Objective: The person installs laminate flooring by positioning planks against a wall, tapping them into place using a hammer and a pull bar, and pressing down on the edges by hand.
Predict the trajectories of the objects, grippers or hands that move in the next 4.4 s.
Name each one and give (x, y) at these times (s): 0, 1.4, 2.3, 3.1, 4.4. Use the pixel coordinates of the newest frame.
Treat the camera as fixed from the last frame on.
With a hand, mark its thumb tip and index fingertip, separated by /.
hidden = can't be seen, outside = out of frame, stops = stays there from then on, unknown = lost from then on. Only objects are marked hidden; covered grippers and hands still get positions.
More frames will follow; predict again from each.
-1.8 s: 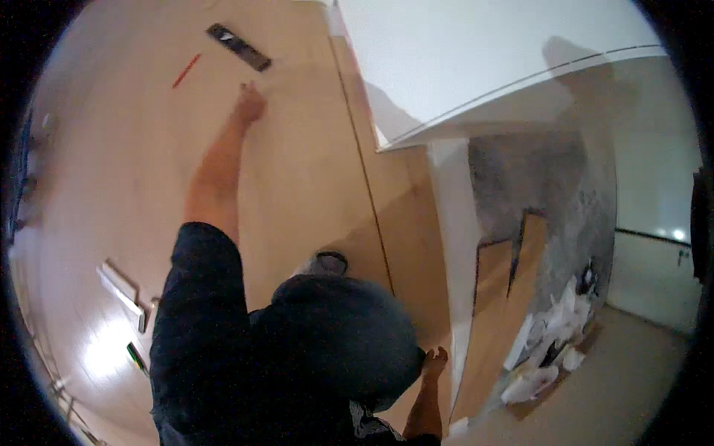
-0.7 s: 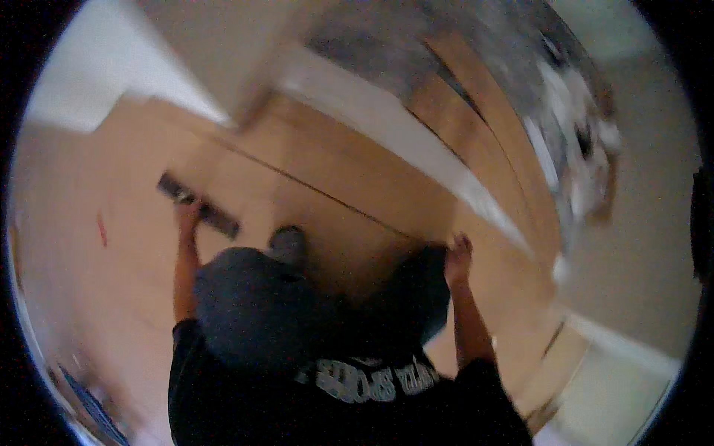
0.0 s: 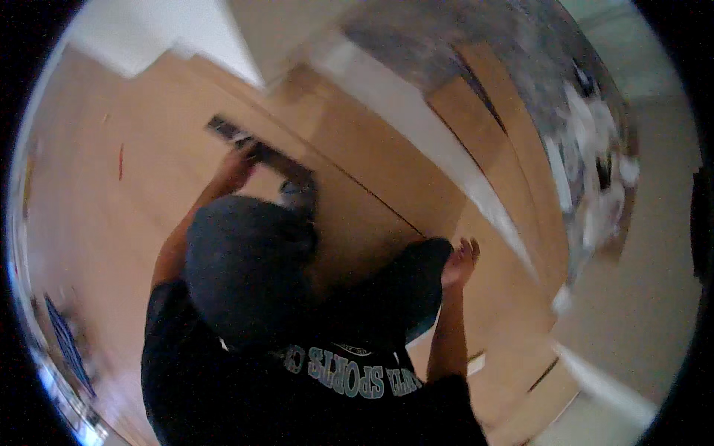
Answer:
black metal pull bar: (260, 151) (318, 108) (323, 113) (318, 107) (310, 110)
claw hammer with yellow handle: hidden (200, 308) (200, 308) hidden (224, 308)
left hand: (253, 162)/(256, 153) (333, 107)/(328, 105) (327, 96)/(325, 90) (303, 101)/(308, 87) (230, 293)/(227, 286)
right hand: (452, 248)/(453, 239) (372, 144)/(374, 147) (373, 144)/(369, 157) (464, 277)/(464, 281) (451, 276)/(453, 273)

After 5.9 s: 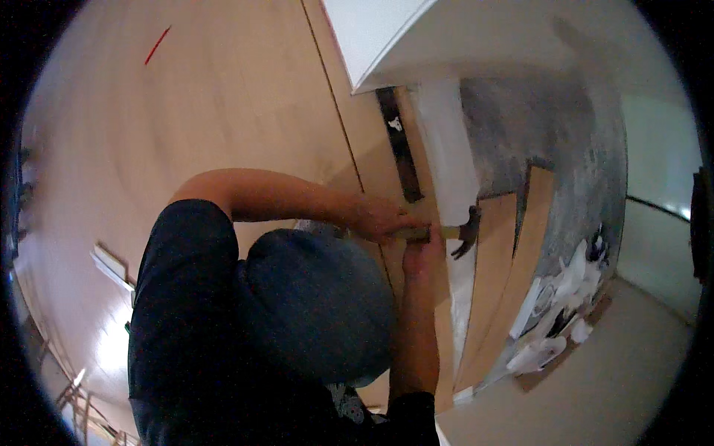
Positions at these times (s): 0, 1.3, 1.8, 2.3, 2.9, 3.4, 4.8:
claw hammer with yellow handle: (444, 232) (443, 131) (452, 122) (451, 123) (430, 166) (430, 178) (377, 358)
left hand: (392, 236)/(411, 218) (383, 149)/(400, 132) (383, 149)/(401, 132) (383, 149)/(400, 133) (382, 154)/(399, 136) (373, 152)/(392, 135) (256, 180)/(266, 163)
right hand: (439, 221)/(426, 217) (452, 163)/(452, 152) (456, 156)/(456, 141) (451, 159)/(453, 143) (445, 193)/(440, 180) (440, 203)/(438, 188) (393, 336)/(397, 344)

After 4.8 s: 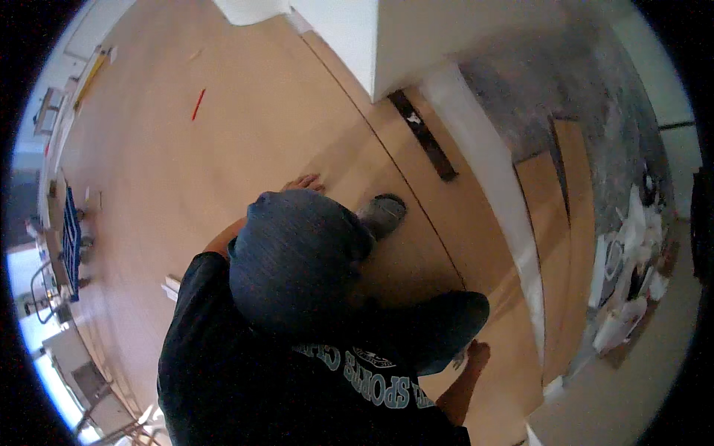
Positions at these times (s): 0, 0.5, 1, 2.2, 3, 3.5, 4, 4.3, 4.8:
black metal pull bar: (423, 135) (419, 136) (432, 142) (433, 140) (489, 139) stops
notched laminate plank: (441, 195) (441, 195) (441, 195) (411, 158) (425, 168) (429, 163) (430, 167) (435, 172) (431, 177)
left hand: (310, 207)/(315, 189) (248, 156)/(254, 142) (272, 157)/(276, 151) (331, 75)/(341, 64) (338, 86)/(345, 68) stops
right hand: (474, 335)/(480, 343) (447, 178)/(459, 164) (427, 154)/(441, 138) (432, 152)/(445, 133) (439, 124)/(446, 113) (433, 111)/(441, 102) (437, 115)/(445, 107) stops

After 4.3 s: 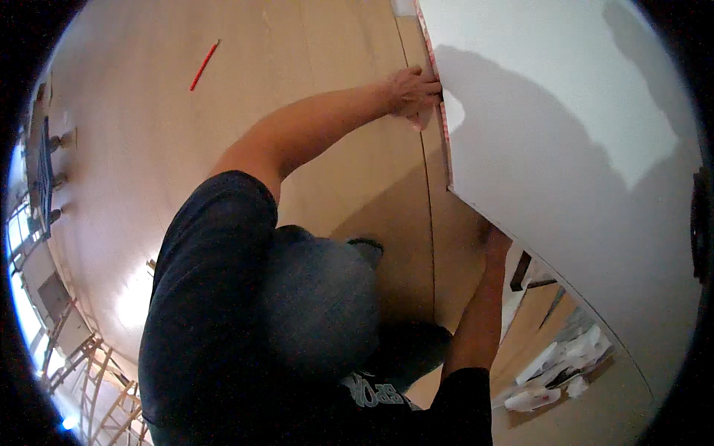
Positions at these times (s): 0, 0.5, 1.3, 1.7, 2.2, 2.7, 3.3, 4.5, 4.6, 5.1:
claw hammer with yellow handle: (393, 390) (393, 390) (393, 390) (393, 390) (392, 390) (392, 388) (383, 408) (369, 398) (380, 406) (450, 390)
white tapping block: hidden hidden (374, 419) (374, 419) (374, 419) (374, 419) (374, 419) (387, 400) (402, 403) (465, 343)
notched laminate plank: (457, 236) (451, 235) (442, 212) stops
shorter laminate plank: (527, 318) (527, 318) (527, 318) (527, 318) (527, 318) (527, 318) (496, 331) (519, 339) stops
left hand: (416, 125)/(435, 101) (419, 123)/(435, 102) (409, 103)/(425, 88) (301, 149)/(323, 124) (383, 280)/(385, 264) (440, 323)/(447, 312) (503, 310)/(518, 319) (467, 246)/(479, 233) (462, 266)/(474, 256) (467, 335)/(483, 322)
right hand: (496, 215)/(506, 210) (494, 214)/(502, 210) (457, 324)/(463, 322) (365, 369)/(371, 377) (383, 368)/(385, 372) (378, 370)/(380, 375) (363, 393)/(359, 395) (377, 392)/(372, 394) (390, 392)/(386, 393) (439, 377)/(438, 370)

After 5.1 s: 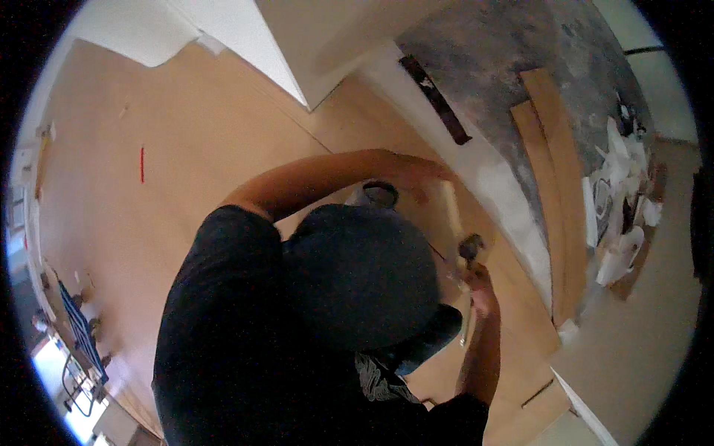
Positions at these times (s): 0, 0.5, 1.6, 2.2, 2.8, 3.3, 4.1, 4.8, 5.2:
claw hammer with yellow handle: (471, 273) (459, 229) (480, 157) (500, 133) (488, 126) (486, 127) hidden hidden hidden
white tapping block: (452, 217) (424, 169) (441, 138) (440, 139) hidden hidden hidden hidden hidden
left hand: (434, 202)/(448, 182) (406, 143)/(404, 145) (413, 129)/(402, 129) (413, 129)/(404, 132) unknown
right hand: (462, 275)/(461, 271) (452, 217)/(450, 214) (469, 143)/(478, 151) (488, 118)/(499, 114) (488, 130)/(499, 135) (489, 123)/(498, 124) (481, 115)/(487, 117) (488, 119)/(495, 125) (482, 123)/(489, 125)

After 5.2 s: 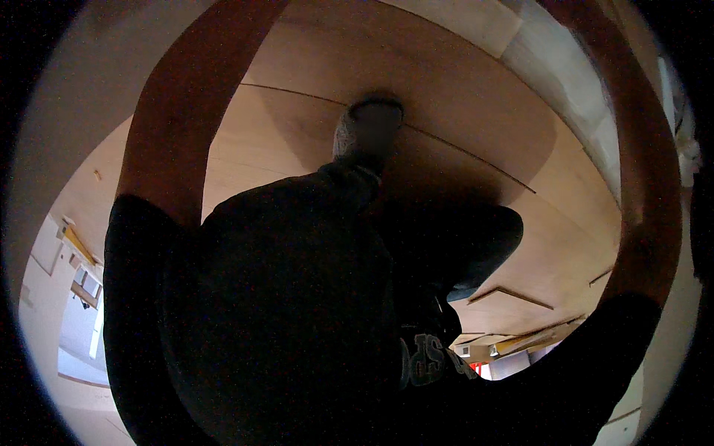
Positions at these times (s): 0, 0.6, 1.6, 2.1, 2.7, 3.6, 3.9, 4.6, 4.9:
claw hammer with yellow handle: hidden (560, 81) (572, 75) (597, 62) hidden hidden hidden hidden hidden
right hand: outside (551, 79)/(560, 79) (573, 81)/(577, 75) (593, 64)/(597, 66) (590, 70)/(593, 70) (586, 75)/(589, 71) (585, 72)/(589, 67) (582, 66)/(586, 59) (578, 61)/(583, 53)

